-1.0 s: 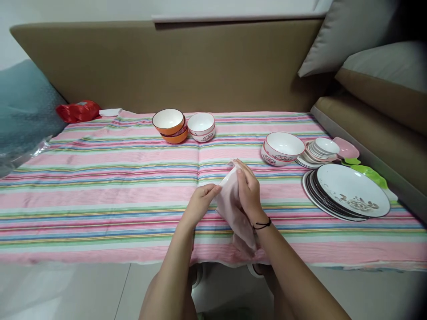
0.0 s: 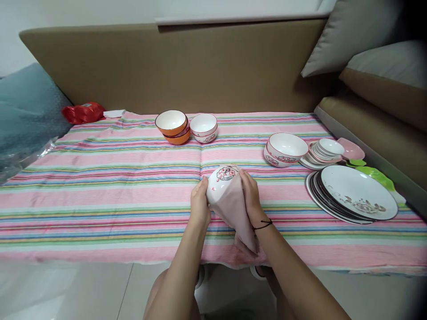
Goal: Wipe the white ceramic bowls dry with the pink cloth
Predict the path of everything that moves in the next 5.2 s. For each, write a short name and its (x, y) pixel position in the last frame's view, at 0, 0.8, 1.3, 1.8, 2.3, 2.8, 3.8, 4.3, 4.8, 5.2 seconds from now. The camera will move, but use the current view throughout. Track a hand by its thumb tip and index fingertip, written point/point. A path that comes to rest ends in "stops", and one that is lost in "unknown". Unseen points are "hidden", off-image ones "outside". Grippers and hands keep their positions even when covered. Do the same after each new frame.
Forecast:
white ceramic bowl with red pattern: (223, 184) (221, 182) (218, 183) (216, 185) (211, 181) (205, 176) (212, 183) (212, 181) stops
pink cloth: (237, 212) (235, 215) (230, 202) (230, 203) (227, 200) (224, 191) (219, 193) (224, 205) stops
left hand: (207, 174)/(215, 181) (201, 174)/(214, 171) (200, 175)/(214, 172) (198, 179)/(212, 175) (194, 179)/(209, 170) (186, 178)/(198, 166) (195, 180)/(210, 174) (195, 174)/(207, 172) (193, 173)/(203, 172) (191, 173)/(202, 171)
right hand: (240, 170)/(230, 166) (224, 186)/(235, 167) (221, 194)/(219, 187) (220, 199)/(217, 192) (222, 187)/(225, 168) (223, 197)/(228, 173) (216, 207)/(202, 197) (224, 185)/(230, 171) (224, 194)/(223, 176) (226, 190)/(221, 177)

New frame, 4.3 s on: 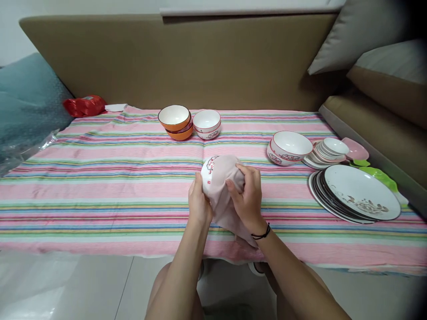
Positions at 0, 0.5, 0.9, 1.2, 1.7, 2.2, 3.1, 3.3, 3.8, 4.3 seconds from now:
pink cloth: (228, 201) (228, 204) (228, 203) (228, 202) (230, 203) (232, 210) (234, 208) (235, 208) (233, 208) (230, 204)
left hand: (200, 169)/(211, 167) (197, 168)/(207, 168) (195, 168)/(205, 167) (200, 169)/(208, 169) (200, 168)/(210, 168) (193, 168)/(204, 164) (204, 170)/(208, 166) (215, 173)/(216, 169) (212, 170)/(211, 169) (215, 172)/(214, 172)
right hand: (228, 181)/(235, 167) (228, 189)/(227, 172) (230, 186)/(225, 173) (226, 186)/(234, 169) (233, 179)/(240, 180) (230, 183)/(237, 174) (232, 180)/(239, 175) (236, 177)/(240, 177) (239, 176)/(240, 173) (231, 179)/(231, 166)

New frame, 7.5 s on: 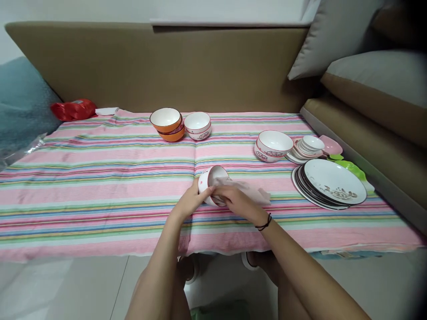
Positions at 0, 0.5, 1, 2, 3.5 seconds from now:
right hand: (221, 195)/(209, 196) (223, 192)/(218, 194) (216, 198)/(212, 200) (215, 192)/(210, 190) (212, 197)/(206, 185)

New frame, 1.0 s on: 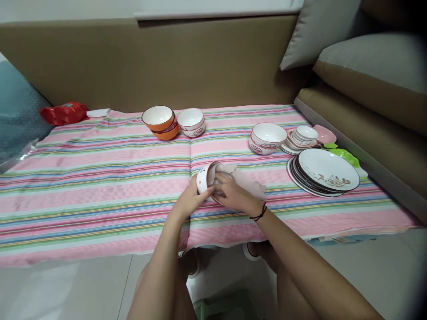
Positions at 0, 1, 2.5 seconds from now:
pink cloth: (239, 182) (240, 182) (233, 191)
right hand: (211, 193)/(208, 196) (210, 188)/(205, 186) (208, 192)/(202, 182)

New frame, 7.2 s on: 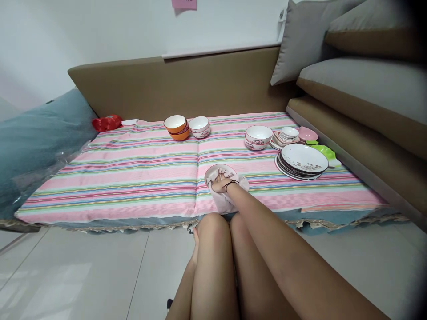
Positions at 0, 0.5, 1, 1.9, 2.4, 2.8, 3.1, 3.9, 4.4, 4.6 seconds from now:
white ceramic bowl with red pattern: hidden hidden (220, 186) (225, 183) (224, 159) (221, 156) stops
pink cloth: hidden hidden (231, 194) (232, 194) (226, 183) (224, 183) (224, 181) (224, 186) (223, 185) (220, 179)

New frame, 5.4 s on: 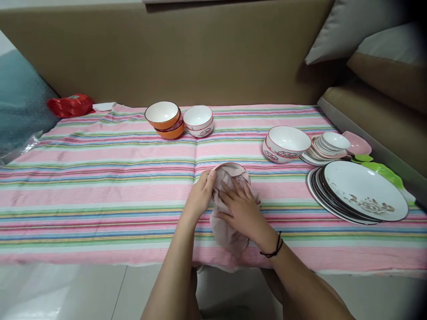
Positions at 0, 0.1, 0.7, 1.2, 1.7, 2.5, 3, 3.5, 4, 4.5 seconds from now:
white ceramic bowl with red pattern: (230, 182) (231, 182) (231, 181) (232, 180) (230, 182) (219, 178) stops
pink cloth: (231, 212) (231, 211) (232, 212) (226, 199) (224, 197) (225, 196) (228, 192) (226, 207) (222, 208) (217, 209)
left hand: (215, 171)/(220, 176) (216, 173)/(220, 176) (214, 170)/(221, 174) (221, 175)/(221, 182) (221, 174)/(223, 175) (208, 179)/(200, 185) (204, 195)/(197, 203) (198, 202)/(191, 194) (196, 186)/(197, 190) (196, 182)/(198, 189)
right hand: (217, 212)/(215, 191) (226, 207)/(222, 190) (221, 207)/(213, 191) (224, 192)/(226, 195) (220, 205)/(215, 192) (243, 193)/(244, 194) (258, 177)/(255, 175) (259, 183)/(260, 178) (243, 187)/(241, 186) (245, 187)/(245, 184)

